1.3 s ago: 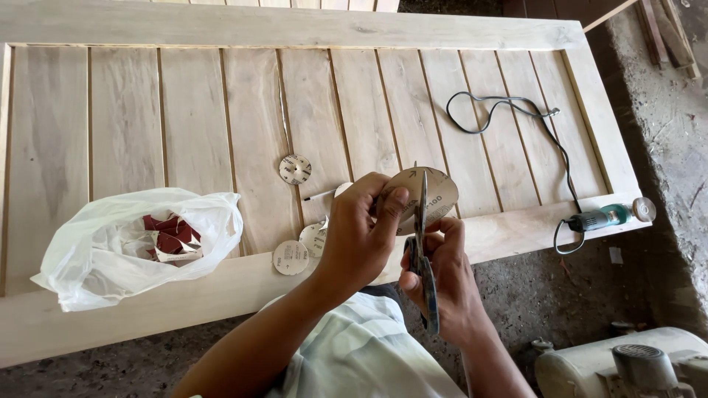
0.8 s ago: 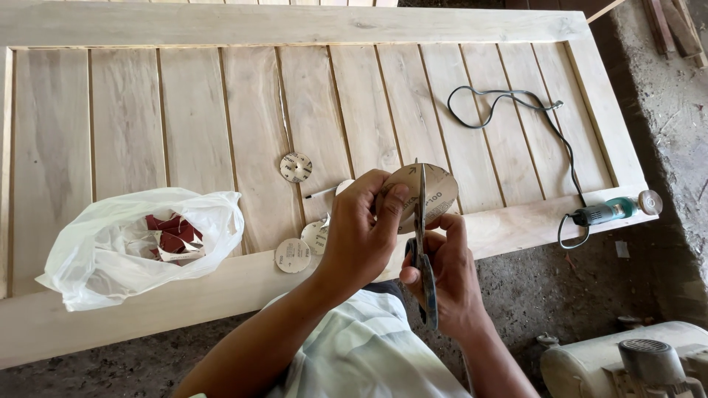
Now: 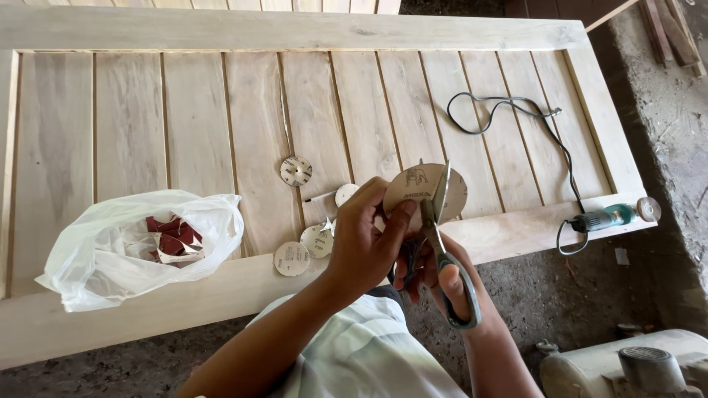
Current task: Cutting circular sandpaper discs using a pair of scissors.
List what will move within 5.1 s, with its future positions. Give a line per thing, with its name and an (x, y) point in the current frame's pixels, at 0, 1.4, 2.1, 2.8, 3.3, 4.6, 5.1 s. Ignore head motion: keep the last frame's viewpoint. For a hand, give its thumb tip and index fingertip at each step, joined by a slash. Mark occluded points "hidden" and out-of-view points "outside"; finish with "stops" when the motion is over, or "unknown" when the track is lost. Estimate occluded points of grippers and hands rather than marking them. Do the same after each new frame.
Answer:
scissors with dark handles: (436, 243) (422, 259) (420, 258) (477, 261) (473, 326) (435, 256) (420, 233)
round sandpaper disc: (426, 197) (415, 211) (410, 191) (385, 174) (408, 210) (394, 215) (394, 215)
left hand: (409, 201)/(403, 207) (393, 212)/(391, 210) (387, 199)/(390, 196) (385, 183)/(383, 164) (396, 234)/(380, 207) (288, 190)/(269, 179) (285, 253)/(263, 222)
right hand: (452, 276)/(402, 233) (412, 284)/(401, 255) (424, 296)/(399, 251) (461, 286)/(450, 262) (462, 335)/(451, 321) (427, 256)/(423, 257) (417, 242)/(420, 239)

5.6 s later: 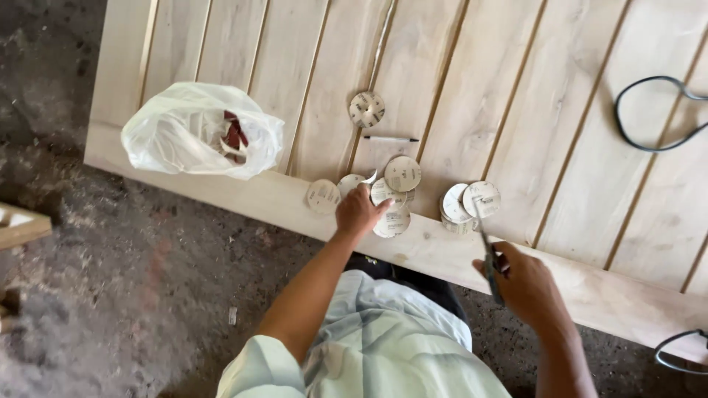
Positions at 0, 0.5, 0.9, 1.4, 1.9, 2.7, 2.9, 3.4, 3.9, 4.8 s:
scissors with dark handles: (488, 252) (464, 307) (497, 357) outside outside outside (477, 386) (471, 349) (462, 364) (455, 348)
round sandpaper disc: (386, 195) (392, 233) (461, 364) outside outside outside outside outside outside outside
left hand: (391, 205)/(367, 192) (389, 219)/(393, 212) (472, 272)/(486, 261) (475, 303)/(493, 296) (452, 340)/(473, 371) (458, 314)/(494, 342) (459, 302)/(497, 327) (463, 289)/(498, 311) (443, 281)/(480, 299) (459, 279)/(496, 292)
right hand: (476, 264)/(492, 261) (465, 325)/(467, 304) (503, 395)/(511, 338) outside/(506, 391) outside outside/(486, 381) outside/(480, 362) (467, 377)/(502, 347) (446, 383)/(477, 341) (456, 384)/(459, 325)

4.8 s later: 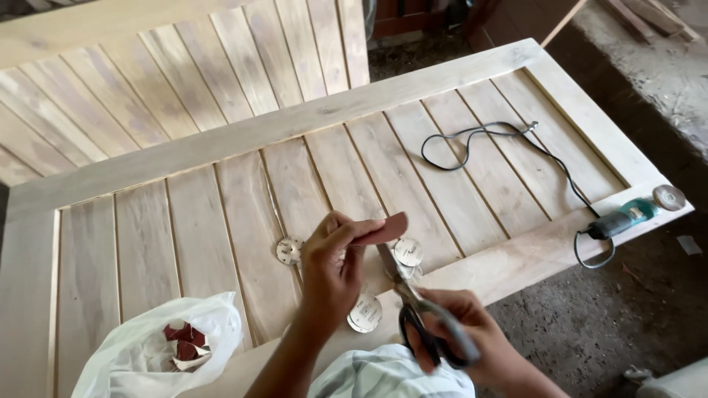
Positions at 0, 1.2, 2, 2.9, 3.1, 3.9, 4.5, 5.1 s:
scissors with dark handles: (407, 294) (400, 263) (407, 278) (415, 283) (423, 283) (430, 286) (434, 307) (433, 282)
round sandpaper disc: (381, 231) (370, 219) (366, 203) (372, 221) (384, 228) (404, 217) (355, 182) (399, 204)
left hand: (363, 233)/(378, 218) (349, 228)/(361, 211) (349, 211)/(359, 190) (366, 210)/(360, 214) (383, 223)/(374, 217) (389, 220)/(390, 219) (361, 200)/(363, 190) (395, 213)/(394, 206)
right hand: (422, 310)/(401, 283) (397, 299)/(389, 265) (430, 287)/(403, 258) (444, 315)/(424, 281) (446, 307)/(431, 270) (410, 306)/(414, 297) (422, 335)/(423, 308) (455, 303)/(407, 299)

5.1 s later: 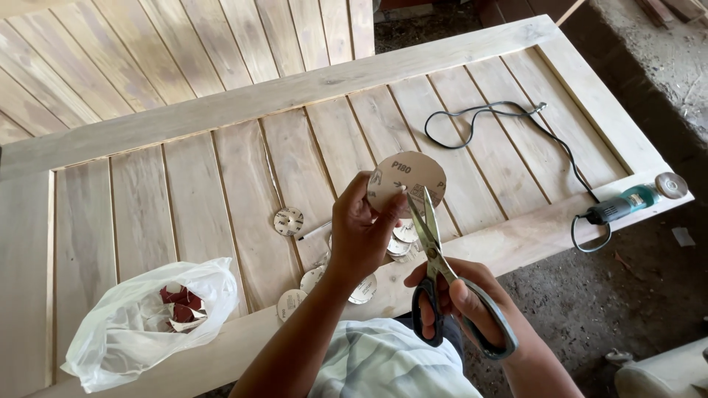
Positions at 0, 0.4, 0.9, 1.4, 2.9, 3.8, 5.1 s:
scissors with dark handles: (438, 265) (439, 261) (431, 267) (442, 263) (450, 281) (434, 279) (446, 290)
round sandpaper disc: (406, 186) (420, 194) (424, 195) (434, 194) (411, 208) (413, 203) (414, 220)
left hand: (402, 195)/(400, 188) (404, 193)/(404, 200) (407, 192)/(413, 204) (414, 197)/(421, 203) (392, 186)/(397, 173) (399, 190)/(403, 205) (396, 197)/(386, 221)
right hand: (461, 286)/(410, 282) (444, 271)/(411, 274) (407, 276)/(410, 275) (433, 281)/(416, 271) (433, 310)/(434, 275) (424, 297)/(413, 289) (422, 312)/(425, 270)

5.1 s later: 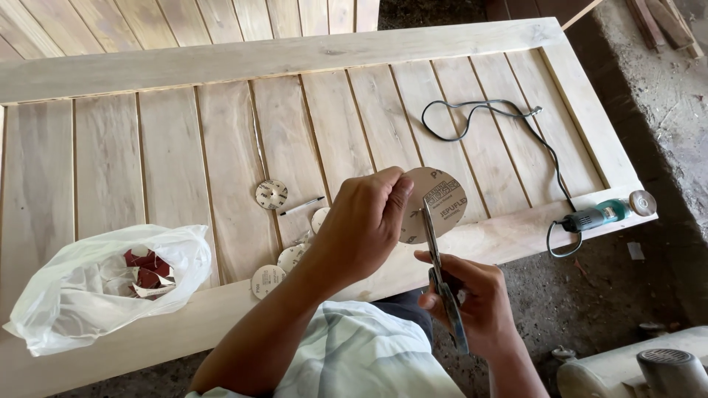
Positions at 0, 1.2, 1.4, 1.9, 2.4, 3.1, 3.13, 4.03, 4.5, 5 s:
scissors with dark handles: (439, 279) (446, 277) (462, 275) (451, 278) (451, 279) (463, 272) (460, 271) (457, 282) stops
round sandpaper disc: (426, 205) (434, 206) (457, 201) (440, 205) (435, 208) (443, 199) (441, 198) (441, 210) (448, 210) (442, 205)
left hand: (411, 178)/(395, 203) (418, 181)/(400, 208) (436, 207)/(436, 207) (413, 190)/(402, 202) (417, 189)/(400, 207) (424, 201)/(424, 206) (422, 198)/(420, 207) (420, 191)/(410, 209) (430, 193)/(422, 209) (422, 187)/(424, 200)
right hand: (415, 298)/(418, 257) (424, 301)/(426, 253) (457, 315)/(427, 260) (444, 307)/(427, 264) (427, 298)/(432, 256) (483, 312)/(429, 269) (480, 310)/(429, 269) (431, 304)/(437, 261) (434, 303)/(437, 264) (454, 310)/(427, 265)

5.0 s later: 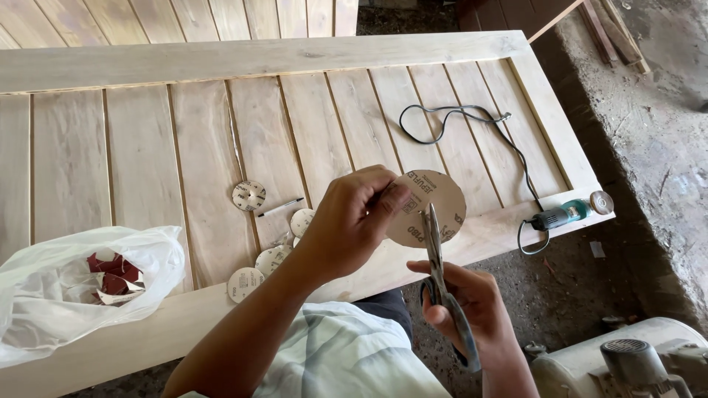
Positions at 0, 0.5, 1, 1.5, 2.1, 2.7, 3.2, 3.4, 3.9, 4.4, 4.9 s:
scissors with dark handles: (437, 281) (434, 286) (432, 279) (434, 275) (433, 272) (425, 269) (425, 268) (425, 268) (419, 298) (435, 299) (439, 309)
round sandpaper disc: (425, 208) (420, 209) (420, 213) (431, 233) (428, 231) (422, 235) (421, 235) (421, 234) (386, 188) (402, 181) (426, 180)
left hand: (405, 190)/(407, 202) (406, 187)/(402, 201) (409, 187)/(403, 201) (418, 235)/(409, 235) (418, 235)/(417, 238) (414, 240)/(409, 237) (414, 238)/(411, 237) (414, 238)/(413, 236) (376, 178)/(383, 177) (398, 198)/(398, 181) (421, 194)/(421, 180)
right hand: (436, 310)/(410, 267) (411, 301)/(416, 259) (411, 305)/(414, 264) (437, 308)/(406, 274) (431, 314)/(409, 281) (428, 313)/(413, 252) (424, 310)/(414, 256) (424, 309)/(414, 257) (432, 344)/(397, 292) (448, 325)/(414, 298) (452, 339)/(412, 315)

